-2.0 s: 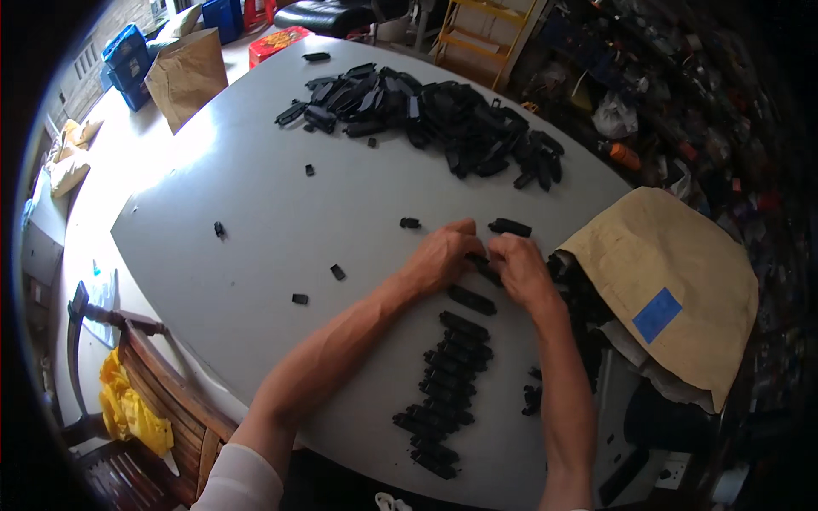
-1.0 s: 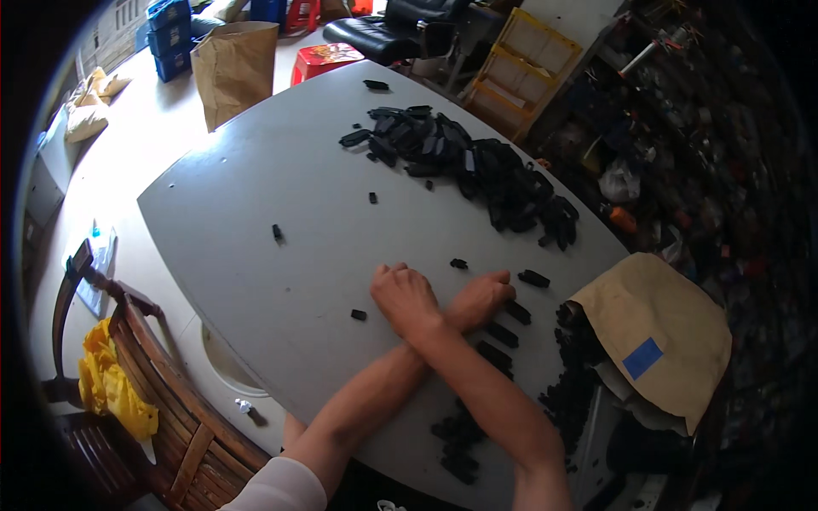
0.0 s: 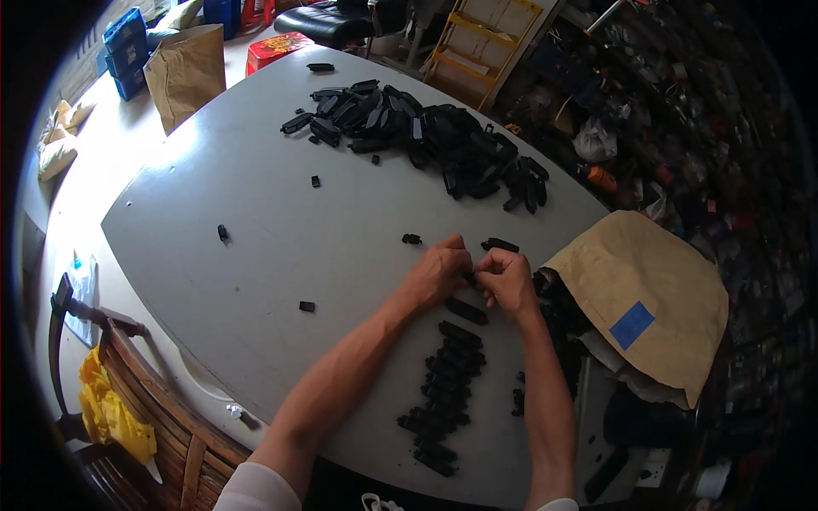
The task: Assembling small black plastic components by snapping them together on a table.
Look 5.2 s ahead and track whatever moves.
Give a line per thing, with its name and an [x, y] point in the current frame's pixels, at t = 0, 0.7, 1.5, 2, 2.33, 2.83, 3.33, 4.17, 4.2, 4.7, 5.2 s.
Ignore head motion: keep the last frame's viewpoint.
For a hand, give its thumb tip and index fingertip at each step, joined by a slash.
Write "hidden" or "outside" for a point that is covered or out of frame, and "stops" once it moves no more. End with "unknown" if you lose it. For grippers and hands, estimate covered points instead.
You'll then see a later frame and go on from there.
long black plastic housing: [470, 278] [480, 284] [468, 302] stops
long black plastic housing: [501, 245] [501, 245] [505, 248] [495, 256] [500, 241] [486, 251] [471, 271] [467, 269] [466, 269] [470, 280] [472, 280]
small black plastic clip: hidden hidden hidden [517, 286] [515, 285] [508, 295] [502, 284] [472, 265] [470, 265] hidden hidden
left hand: [460, 284]/[464, 271] [457, 284]/[463, 269] [490, 241]/[489, 234] [472, 255]/[479, 240] [484, 248]/[488, 243] [478, 250]/[477, 244] [463, 255]/[452, 242] [453, 277]/[458, 261] [453, 277]/[459, 262] [451, 283]/[461, 268] [454, 281]/[466, 266]
right hand: [477, 274]/[479, 272] [470, 279]/[483, 274] [533, 300]/[535, 298] [513, 290]/[520, 281] [512, 286]/[507, 275] [509, 289]/[508, 282] [506, 284]/[505, 282] [477, 269]/[480, 264] [476, 269]/[479, 263] [478, 269]/[480, 265] [489, 278]/[487, 273]

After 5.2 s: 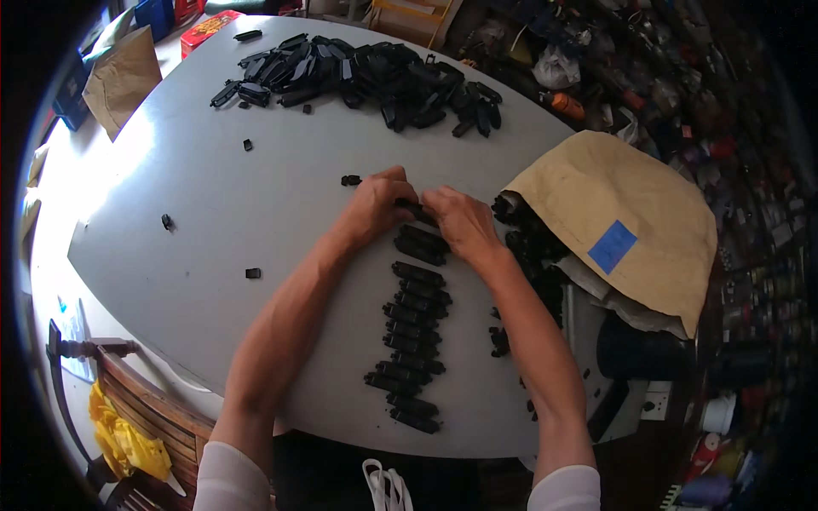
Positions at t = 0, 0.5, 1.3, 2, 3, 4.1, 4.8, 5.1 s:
small black plastic clip: hidden [512, 330] [463, 263] [415, 201] hidden hidden hidden hidden
row of black plastic housings: [412, 342] [412, 342] [412, 342] [412, 342] [412, 342] [412, 342] [409, 315] [390, 324]
left hand: [406, 218]/[415, 199] [400, 214]/[407, 194] [397, 218]/[399, 200] [402, 221]/[400, 204] [406, 224]/[400, 207] [386, 216]/[392, 192] [390, 412]/[411, 397] [337, 400]/[357, 395]
right hand: [443, 209]/[441, 204] [520, 333]/[526, 326] [483, 260]/[484, 256] [417, 198]/[425, 200] [422, 203]/[433, 208] [422, 203]/[424, 198] [411, 246]/[416, 214] [424, 261]/[446, 243]

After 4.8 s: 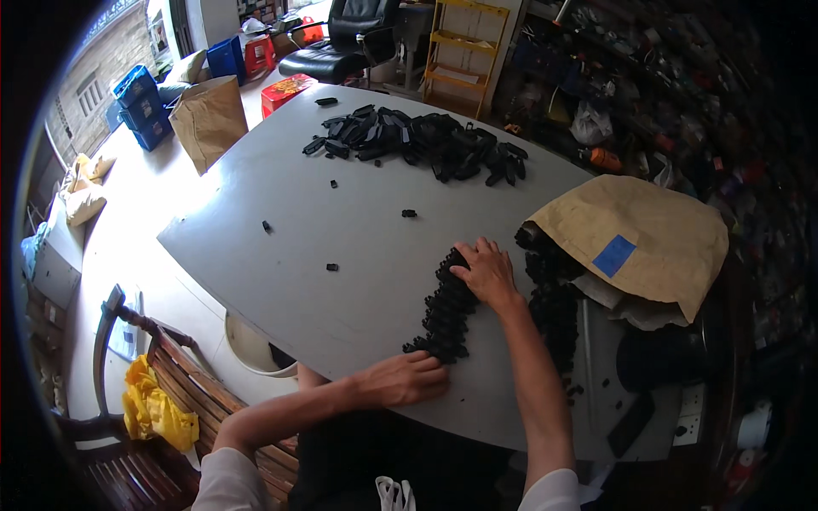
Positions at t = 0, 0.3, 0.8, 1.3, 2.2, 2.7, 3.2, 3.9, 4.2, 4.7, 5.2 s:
long black plastic housing: hidden hidden hidden hidden hidden hidden [465, 352] [477, 382] [481, 383] [484, 381] [498, 389]
row of black plastic housings: [447, 310] [432, 317] [408, 319] [393, 323] [371, 317] stops
translucent white stick: [589, 358] [589, 358] [589, 358] [589, 358] [583, 345] [590, 352] [544, 372] [508, 390] [514, 385] [525, 375] [505, 378]
left hand: [423, 394]/[443, 382] [381, 376]/[398, 374] [329, 327]/[333, 297] [335, 306]/[332, 278] [447, 359]/[447, 351] [445, 362]/[452, 341] [450, 371]/[455, 356] [465, 392]/[465, 381] [469, 394]/[467, 387] [475, 393]/[474, 382] [452, 363]/[447, 352]
right hand: [455, 268]/[460, 244] [465, 280]/[483, 267] [465, 307]/[495, 303] [441, 331]/[471, 325] [587, 367]/[591, 366] [592, 371]/[595, 376] [544, 402]/[547, 410] [519, 419]/[523, 419] [524, 421]/[526, 422] [533, 414]/[533, 418] [516, 411]/[518, 417]

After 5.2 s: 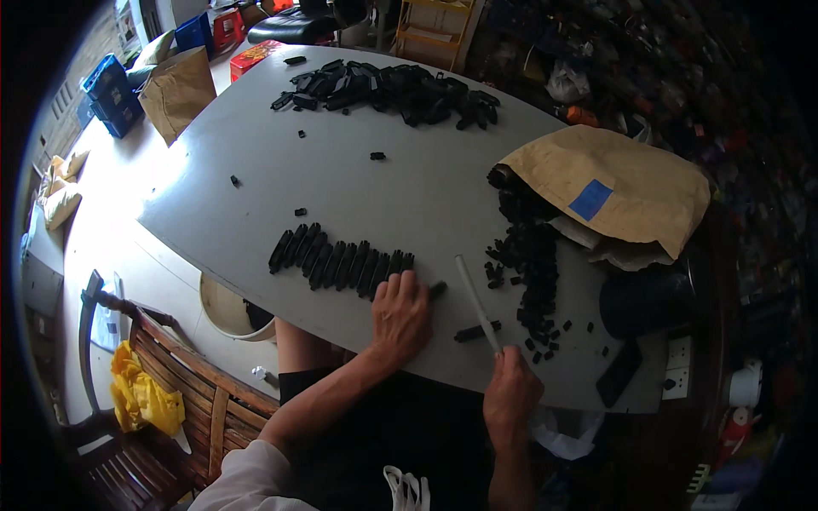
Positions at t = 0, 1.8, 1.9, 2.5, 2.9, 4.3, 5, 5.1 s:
long black plastic housing: [433, 293] [462, 317] [462, 317] [462, 317] hidden hidden hidden hidden
translucent white stick: [483, 319] [450, 313] [450, 313] [471, 293] [462, 299] [463, 291] [413, 261] [417, 258]
long black plastic housing: hidden [425, 293] [425, 293] [426, 297] [443, 312] [443, 312] hidden hidden
long black plastic housing: hidden hidden hidden hidden [397, 261] [419, 294] stops
left hand: [427, 306]/[422, 295] [411, 316]/[417, 301] [411, 316]/[417, 301] [414, 320]/[419, 308] [401, 290]/[394, 278] [407, 310]/[406, 306] stops
right hand: [498, 355]/[500, 363] [471, 350]/[475, 353] [470, 349]/[474, 353] [487, 337]/[488, 343] [481, 340]/[486, 346] [480, 335]/[483, 340] [422, 301]/[441, 289] [426, 301]/[443, 293]

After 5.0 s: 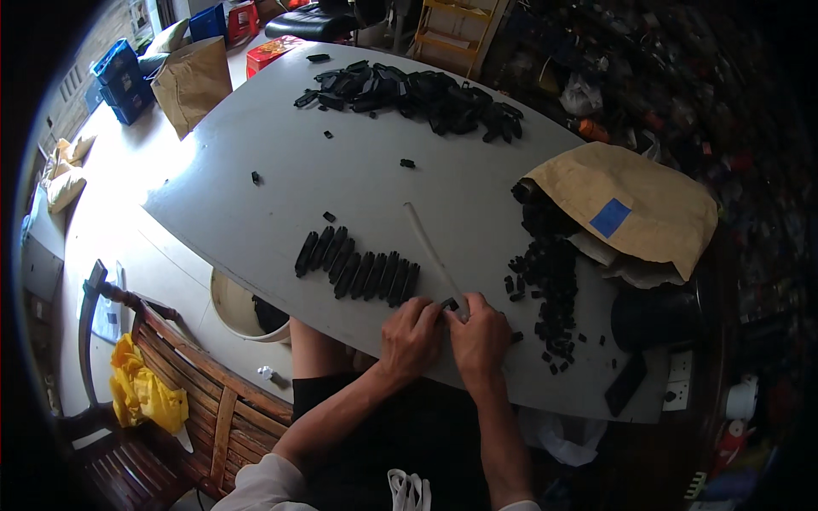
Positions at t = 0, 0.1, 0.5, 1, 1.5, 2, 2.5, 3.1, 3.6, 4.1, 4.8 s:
translucent white stick: [444, 272] [448, 269] [457, 268] [431, 293] [471, 306] [486, 290] [475, 299] [502, 287] [464, 288] [489, 274] [454, 291]
long black plastic housing: hidden hidden hidden hidden [412, 274] [444, 281] [446, 286] [467, 299] [467, 299] [467, 299] hidden
long black plastic housing: hidden hidden hidden hidden hidden hidden hidden hidden [431, 287] [434, 289] [444, 302]
left hand: [439, 318]/[436, 311] [437, 321]/[438, 312] [438, 325]/[441, 314] [437, 323]/[436, 312] [413, 303]/[408, 295] [427, 301]/[432, 292] [430, 301]/[434, 292] [437, 302]/[435, 294] [419, 302]/[420, 295] [425, 303]/[424, 297] [399, 284]/[405, 269]
right hand: [448, 311]/[466, 300] [451, 311]/[468, 303] [468, 311]/[475, 311] [452, 327]/[453, 314] [482, 338]/[480, 331] [495, 321]/[498, 322] [499, 324]/[502, 325] [514, 324]/[518, 326] [479, 323]/[484, 329] [500, 319]/[505, 323] [470, 320]/[477, 325]

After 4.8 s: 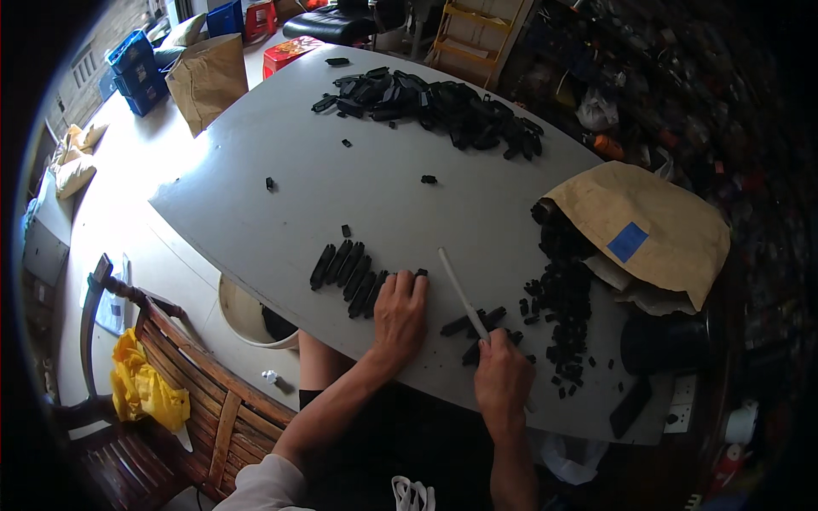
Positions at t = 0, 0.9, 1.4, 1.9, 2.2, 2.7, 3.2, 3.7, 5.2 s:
translucent white stick: [470, 312] [470, 309] [483, 300] [473, 310] [499, 293] [486, 308] [461, 310] [463, 303] [450, 312]
long black plastic housing: [419, 277] [442, 295] [445, 298] [445, 300] [445, 298] [457, 310] [457, 310] [457, 310] hidden
long black plastic housing: hidden hidden hidden hidden hidden hidden [397, 278] [429, 294] [437, 315]
long black plastic housing: hidden hidden hidden hidden hidden hidden hidden [376, 295] [420, 292]
left hand: [415, 302]/[421, 288] [427, 305]/[431, 291] [431, 311]/[433, 299] [430, 312]/[432, 303] [429, 312]/[430, 303] [418, 306]/[411, 295] [396, 304]/[396, 292] [416, 310]/[418, 299] [413, 305]/[412, 292]
right hand: [485, 342]/[491, 347] [485, 339]/[492, 345] [494, 335]/[500, 339] [497, 343]/[501, 344] [503, 335]/[508, 340] [496, 347]/[503, 350] [477, 346]/[484, 350] [477, 338]/[483, 344] [466, 335]/[473, 337]

